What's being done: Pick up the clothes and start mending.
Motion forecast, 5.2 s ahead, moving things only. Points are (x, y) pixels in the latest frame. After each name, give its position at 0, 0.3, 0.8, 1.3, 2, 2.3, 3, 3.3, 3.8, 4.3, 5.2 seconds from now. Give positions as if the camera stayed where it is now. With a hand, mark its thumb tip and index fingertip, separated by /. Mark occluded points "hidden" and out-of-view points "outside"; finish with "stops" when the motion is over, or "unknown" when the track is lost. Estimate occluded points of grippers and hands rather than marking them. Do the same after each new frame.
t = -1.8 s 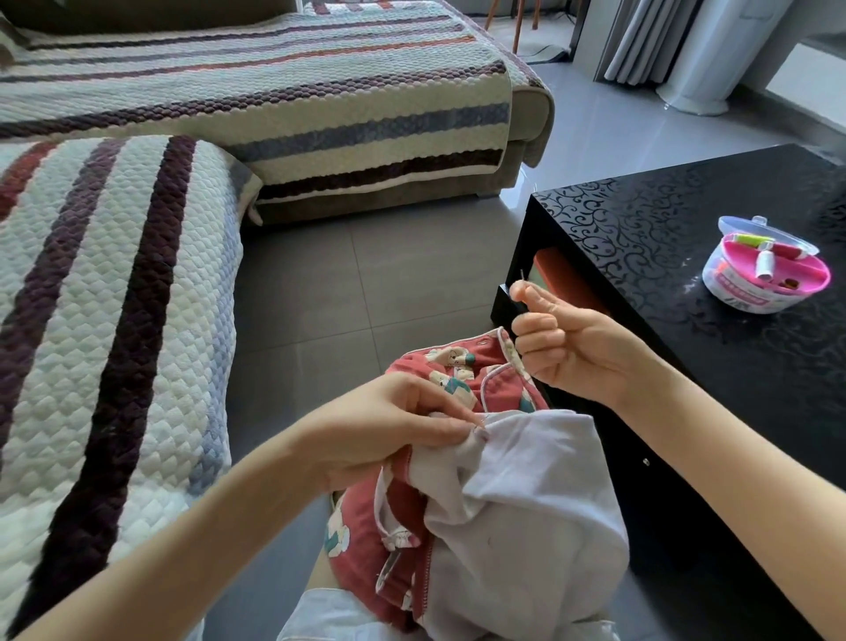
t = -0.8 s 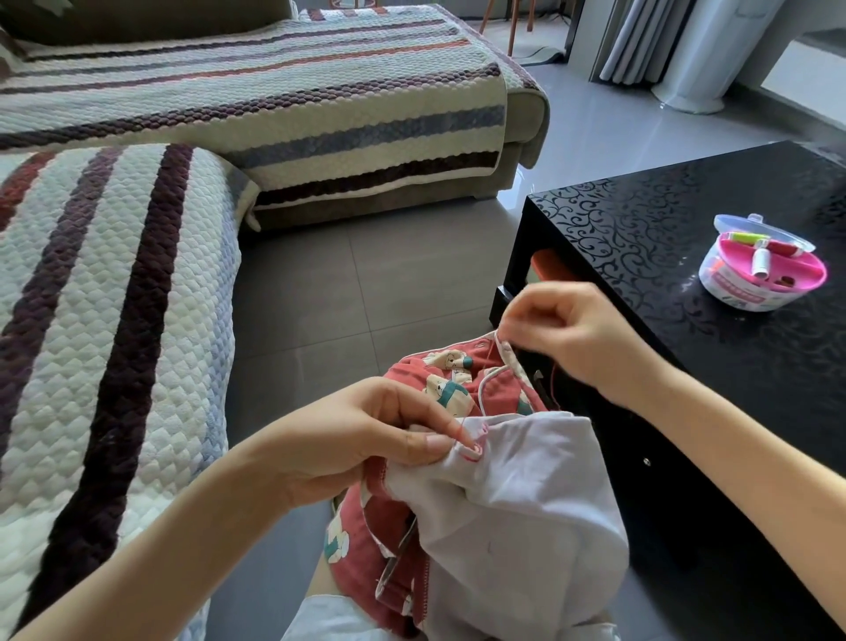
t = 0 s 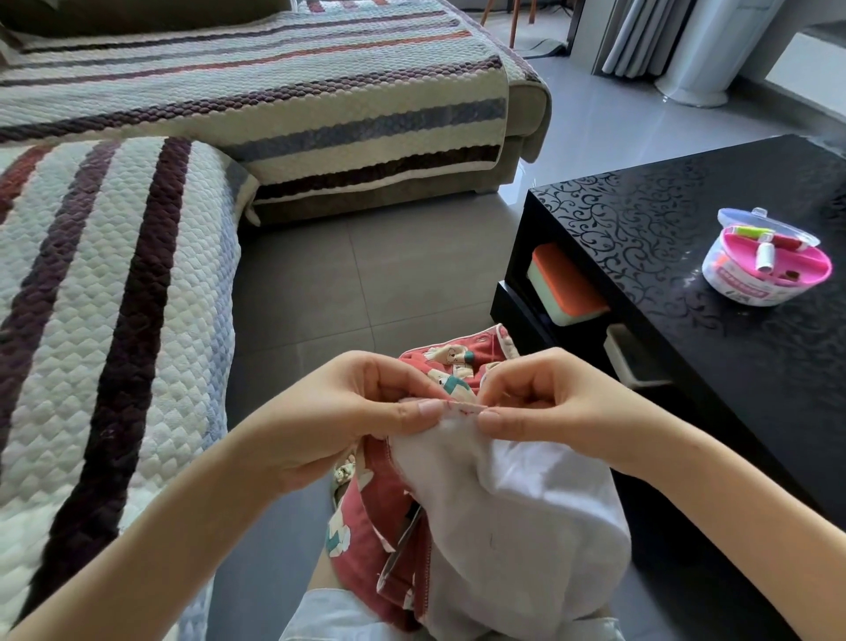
sewing needle with red thread: hidden hidden (516, 447) (518, 451) (543, 429) (550, 420) (568, 398) (564, 399) hidden hidden (491, 413)
left hand: (457, 426)/(459, 420) (475, 400)/(476, 426) (437, 366)/(440, 393) (425, 349)/(439, 383) (425, 339)/(445, 308) (408, 323)/(417, 293) (505, 375)/(496, 445) (475, 436)/(467, 436) (488, 397)/(467, 427) (462, 413)/(472, 428) (481, 415)/(479, 413)
right hand: (471, 425)/(485, 437) (467, 436)/(487, 446) (493, 414)/(501, 419) (489, 420)/(490, 423) (488, 453)/(515, 460) (515, 455)/(535, 451) (538, 450)/(542, 455) (531, 453)/(535, 452) (517, 426)/(560, 438) (519, 394)/(518, 405) (515, 417)/(526, 438)

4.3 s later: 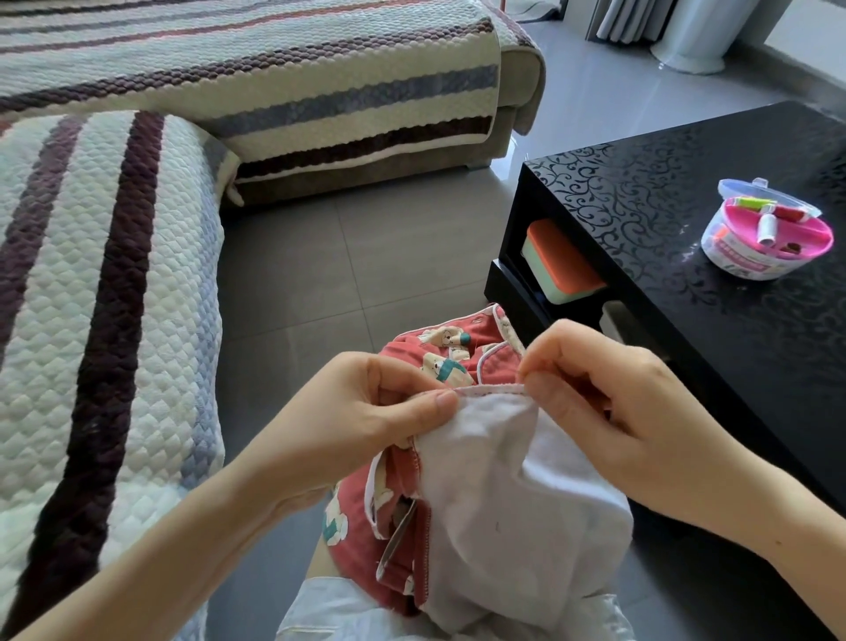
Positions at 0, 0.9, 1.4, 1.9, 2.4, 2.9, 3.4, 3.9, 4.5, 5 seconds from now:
sewing needle with red thread: hidden (492, 403) (487, 406) (497, 411) (491, 413) (498, 415) (483, 402) (478, 381) (466, 386) (503, 347)
left hand: (461, 404)/(472, 419) (481, 405)/(479, 403) (476, 417)/(482, 418) (472, 417)/(488, 423) (472, 425)/(489, 434) (479, 417)/(493, 427) (461, 413)/(478, 425) (482, 391)/(493, 406) (500, 394)/(501, 395) (465, 404)/(464, 430)
right hand: (521, 382)/(520, 394) (517, 407)/(528, 428) (503, 414)/(514, 431) (517, 416)/(505, 432) (521, 423)/(495, 424) (508, 418)/(483, 423) (500, 417)/(501, 422) (481, 391)/(452, 365) (487, 372)/(464, 381) (509, 344)/(497, 362)

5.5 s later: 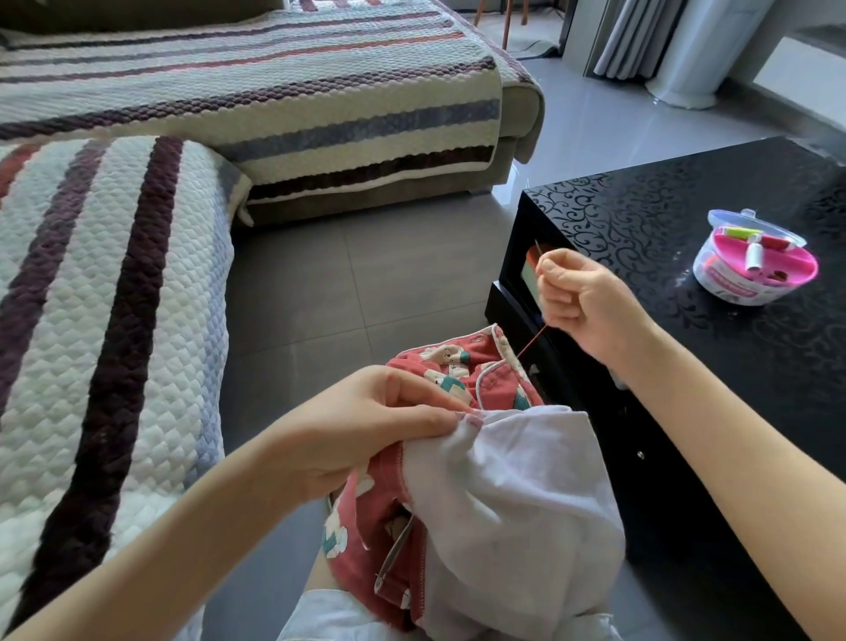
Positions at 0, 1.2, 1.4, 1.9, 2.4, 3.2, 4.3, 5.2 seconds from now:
sewing needle with red thread: (539, 251) (537, 367) (535, 368) (534, 369) hidden hidden hidden (475, 423)
left hand: (468, 426)/(483, 430) (469, 456)/(474, 455) (461, 463)/(474, 466) (470, 476)/(468, 475) (460, 450)/(476, 450) (448, 439)/(469, 440) (447, 411)/(454, 430) (458, 415)/(463, 438)
right hand: (541, 272)/(548, 274) (501, 303)/(499, 310) (541, 279)/(543, 283) (543, 286)/(547, 290) (457, 363)/(437, 363) (461, 389)/(442, 376) (499, 417)/(516, 431) (489, 426)/(503, 445)

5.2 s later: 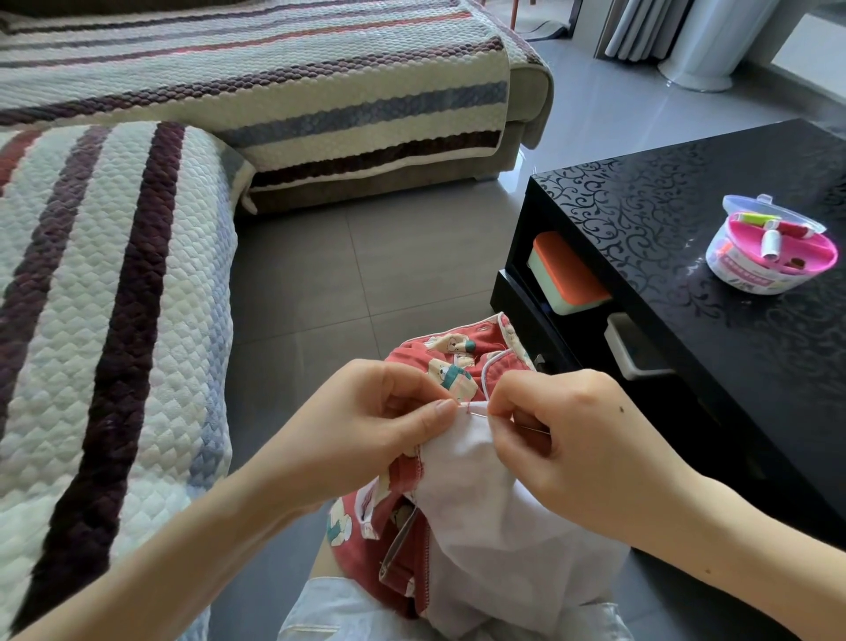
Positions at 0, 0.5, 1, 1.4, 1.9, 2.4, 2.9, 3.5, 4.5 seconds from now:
sewing needle with red thread: (481, 414) (483, 411) (484, 408) (490, 408) (484, 389) (483, 388) (525, 337) (616, 216) hidden
left hand: (463, 406)/(469, 429) (458, 401)/(468, 422) (469, 400)/(483, 420) (466, 399)/(481, 415) (490, 392)/(493, 408) (493, 397)/(495, 417) (463, 406)/(459, 429) (468, 433)/(486, 445) (486, 443)/(491, 454)
right hand: (496, 417)/(510, 436) (498, 417)/(499, 434) (487, 418)/(493, 423) (498, 422)/(503, 433) (491, 395)/(480, 395) (485, 370)/(490, 377) (542, 314)/(537, 327) (605, 218)/(599, 223) (527, 288)/(529, 295)

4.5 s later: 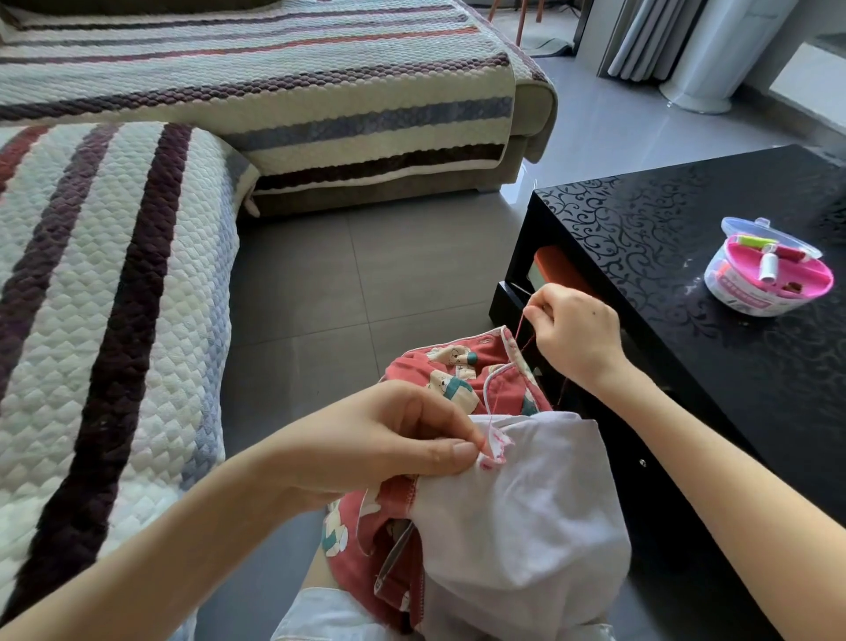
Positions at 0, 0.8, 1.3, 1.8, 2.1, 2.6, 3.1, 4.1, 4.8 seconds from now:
left hand: (488, 461)/(492, 471) (472, 454)/(484, 464) (478, 461)/(486, 474) (479, 473)/(483, 487) (476, 419)/(477, 454) (454, 383)/(466, 406) (420, 356)/(402, 364) (460, 423)/(457, 411) (483, 430)/(467, 424)
right hand: (529, 303)/(530, 309) (490, 322)/(475, 308) (483, 402)/(497, 414) (506, 345)/(521, 366) (487, 339)/(487, 322) (453, 421)/(450, 411) (493, 433)/(513, 434) (487, 429)/(504, 434) (481, 448)/(522, 444)

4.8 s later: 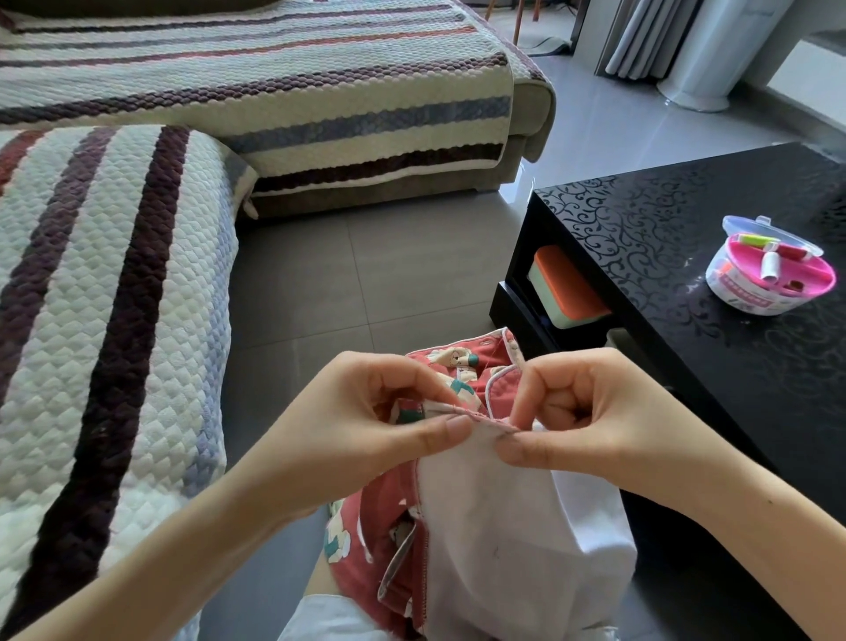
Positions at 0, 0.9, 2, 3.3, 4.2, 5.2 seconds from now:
sewing needle with red thread: hidden hidden (498, 398) (507, 406) (508, 416) (492, 374)
left hand: (489, 437)/(473, 431) (498, 415)/(495, 399) (476, 395)/(486, 404) (486, 411)/(498, 421) (501, 405)/(507, 422) (524, 389)/(508, 395)
right hand: (487, 455)/(530, 451) (493, 422)/(511, 421) (523, 409)/(531, 430) (527, 415)/(523, 433) (514, 410)/(515, 419) (496, 370)/(492, 371)

